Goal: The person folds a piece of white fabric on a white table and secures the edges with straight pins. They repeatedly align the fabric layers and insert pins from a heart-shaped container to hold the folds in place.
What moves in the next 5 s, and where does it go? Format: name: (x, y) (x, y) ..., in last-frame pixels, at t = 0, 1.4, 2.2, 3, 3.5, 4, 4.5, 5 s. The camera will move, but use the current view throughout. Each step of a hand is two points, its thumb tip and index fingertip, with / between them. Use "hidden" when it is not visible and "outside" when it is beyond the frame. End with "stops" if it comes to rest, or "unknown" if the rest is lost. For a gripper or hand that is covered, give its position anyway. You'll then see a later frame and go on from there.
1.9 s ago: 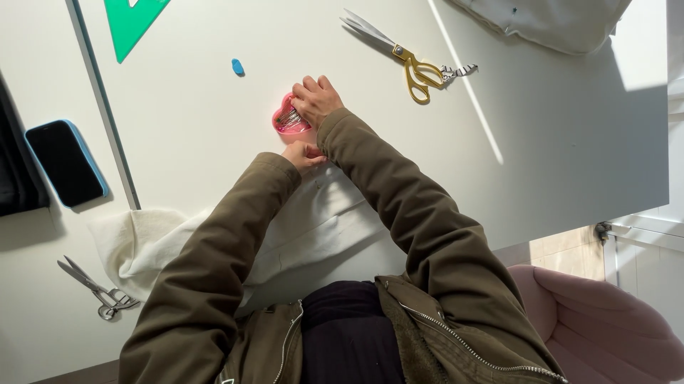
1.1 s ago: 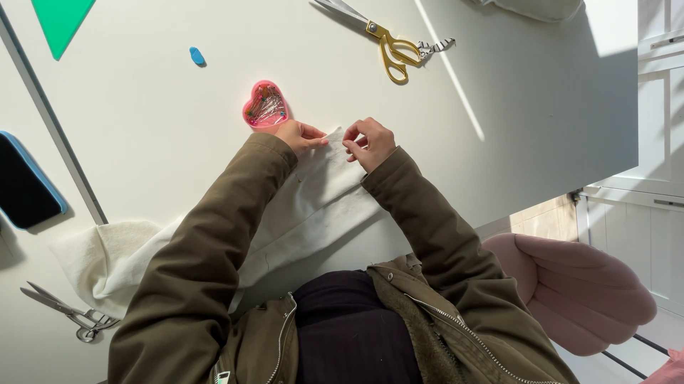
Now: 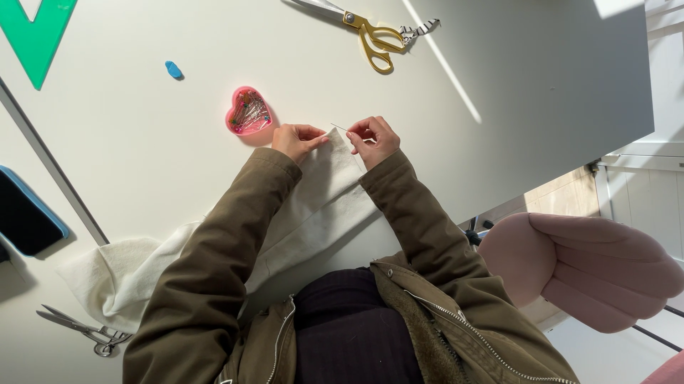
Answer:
white fabric piece: (294, 213) (295, 232) (281, 229) (358, 204) (367, 189) (359, 188) stops
teal-headed straight pin: (341, 128) (335, 157) (462, 59) stops
left hand: (326, 137)/(323, 131) (327, 142)/(327, 139) (305, 166)/(302, 151) (325, 218)/(315, 198) (251, 223)/(238, 214) (230, 209)/(218, 198) (249, 244)/(251, 240) (234, 215)/(225, 212)
right hand: (346, 134)/(350, 134) (340, 161)/(340, 159) (330, 194)/(330, 176) (457, 139)/(449, 120) (456, 126)/(454, 104) (360, 229)/(340, 214) (352, 165)/(355, 149) (351, 161)/(356, 151)

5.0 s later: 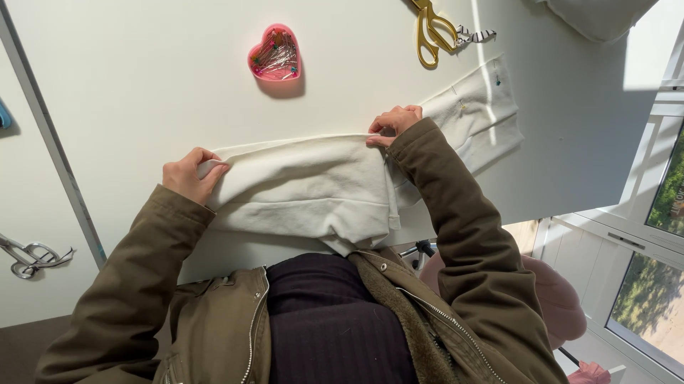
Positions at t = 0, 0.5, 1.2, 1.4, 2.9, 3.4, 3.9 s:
white fabric piece: (363, 176) (361, 174) (359, 171) (361, 168) (363, 168) (339, 181) (332, 179)
left hand: (227, 165)/(217, 158) (216, 154)/(201, 157) (216, 156)/(208, 159) (216, 157)/(208, 160) (223, 162)/(213, 156) stops
right hand: (368, 146)/(375, 138) (366, 145)/(373, 137) (277, 200)/(266, 163) (274, 201)/(265, 159) (264, 206)/(255, 160) (296, 67)/(295, 59) (289, 59)/(284, 49)

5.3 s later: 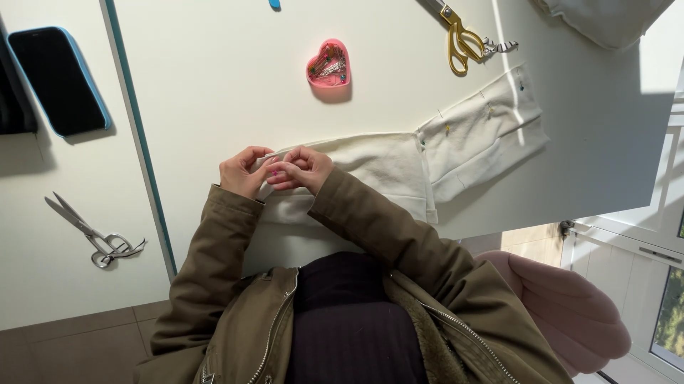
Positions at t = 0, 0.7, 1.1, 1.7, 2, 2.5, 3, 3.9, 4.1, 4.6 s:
white fabric piece: (401, 169) (403, 169) (403, 174) (403, 174) (413, 162) (409, 184) (461, 216) (375, 167) (379, 167) (405, 187)
pink-headed straight pin: (275, 171) (281, 175) (280, 173) (282, 179) (315, 170) (409, 144) (518, 183) (302, 156) (302, 156) hidden
left hand: (274, 157)/(271, 154) (276, 163)/(275, 156) (275, 162)/(272, 159) (277, 165)/(275, 163) (292, 163)/(286, 148) (301, 195)/(295, 187) (345, 252)/(353, 247) (286, 204)/(272, 161) (288, 203)/(281, 172) (306, 165)/(303, 139)
right hand: (286, 163)/(286, 164) (282, 178)/(283, 181) (282, 177)/(281, 176) (285, 179)/(285, 180) (301, 165)/(304, 146) (420, 138)/(418, 129) (500, 149)/(502, 134) (345, 238)/(341, 201) (370, 239)/(358, 206) (405, 194)/(396, 177)

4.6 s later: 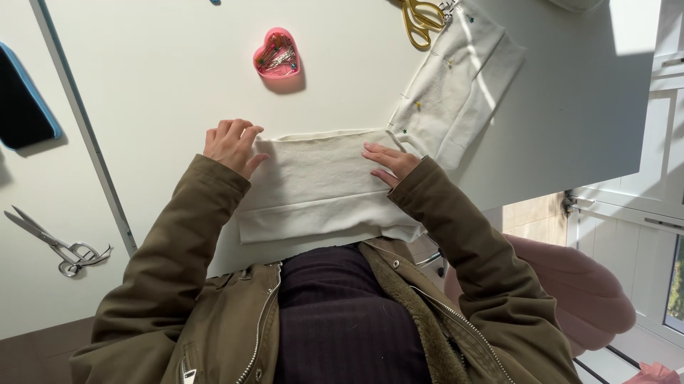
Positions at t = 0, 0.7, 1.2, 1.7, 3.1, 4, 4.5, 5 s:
white fabric piece: (369, 171) (392, 151) (384, 145) (388, 143) (340, 174) (344, 170) (336, 179) (338, 178)
left hand: (266, 157)/(259, 131) (272, 152)/(266, 142) (258, 150)/(254, 145) (299, 144)/(290, 122) (305, 144)/(296, 139) (313, 146)/(298, 139) stops
right hand: (370, 177)/(360, 161) (319, 151)/(315, 135) (305, 137)/(311, 133) (304, 133)/(311, 129) (292, 77)/(294, 57) (284, 60)/(282, 51) (273, 66)/(265, 55) (266, 58)/(261, 46)

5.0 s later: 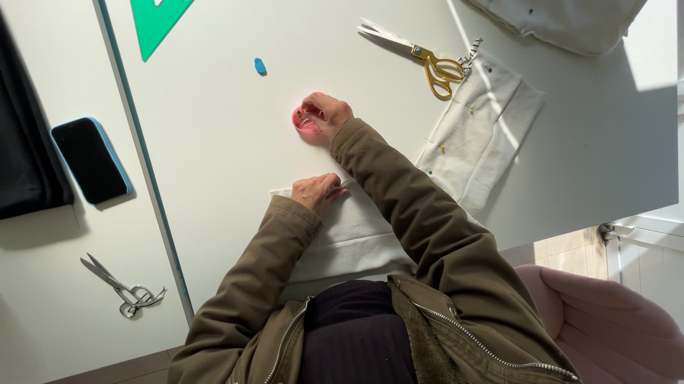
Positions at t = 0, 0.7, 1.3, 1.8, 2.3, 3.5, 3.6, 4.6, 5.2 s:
white fabric piece: (374, 219) (419, 197) (410, 202) (414, 205) (409, 206) (402, 202) (399, 204) (405, 206) (408, 210)
dark green-headed straight pin: (303, 111) (378, 212) (353, 209) (359, 208) (354, 210) (345, 197) (345, 197) (345, 197) hidden
yellow-headed straight pin: hidden (298, 109) (298, 109) (298, 109) (298, 109) (298, 109) (298, 109) (416, 165) (419, 176)
left hand: (348, 191)/(333, 187) (348, 186)/(339, 179) (345, 187)/(344, 180) (352, 203)/(353, 198) (342, 190)/(342, 191) (291, 194)/(278, 191) (276, 203)/(267, 182) (334, 225)/(334, 182) (385, 188)/(372, 174)
right hand: (307, 114)/(304, 105) (374, 208)/(378, 209) (349, 210)/(354, 212) (352, 208)/(356, 204) (347, 209)/(351, 207) (371, 214)/(385, 179) (375, 219)/(389, 178) (409, 163)/(411, 159) (413, 179)/(414, 176)

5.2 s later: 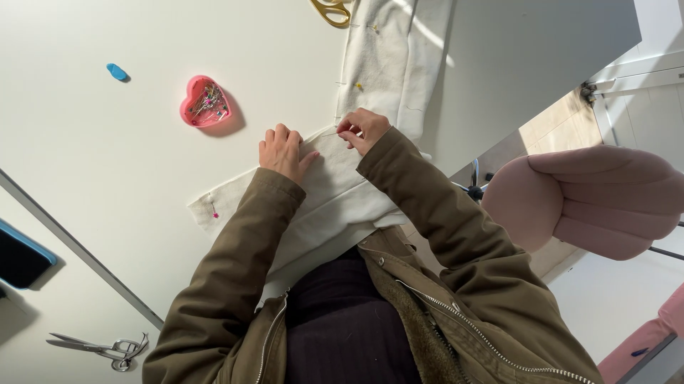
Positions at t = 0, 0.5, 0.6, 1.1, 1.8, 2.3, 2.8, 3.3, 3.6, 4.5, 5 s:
white fabric piece: (347, 171) (341, 174) (338, 173) (339, 173) (341, 172) (341, 171) (345, 170) (351, 155) (350, 153) (346, 155) (369, 168)
yellow-headed straight pin: (341, 132) hidden hidden hidden hidden hidden (337, 154) (341, 158) (337, 159) (338, 163) hidden
left hand: (317, 156)/(297, 146) (324, 154)/(308, 146) (323, 154)/(309, 145) (323, 154)/(313, 147) (322, 156)/(312, 144) (321, 155)/(311, 144) (320, 148)/(316, 143) (329, 154)/(329, 148) (326, 151)/(325, 146) (319, 154)/(315, 148) (375, 144)/(361, 147)
right hand: (339, 137)/(339, 133) (321, 147)/(324, 140) (320, 145)/(322, 139) (322, 146)/(324, 140) (323, 145)/(326, 138) (319, 143)/(324, 137) (342, 155)/(342, 153) (341, 162)/(345, 161) (339, 162)/(341, 158) (341, 173)/(345, 166) (412, 171)/(425, 152)

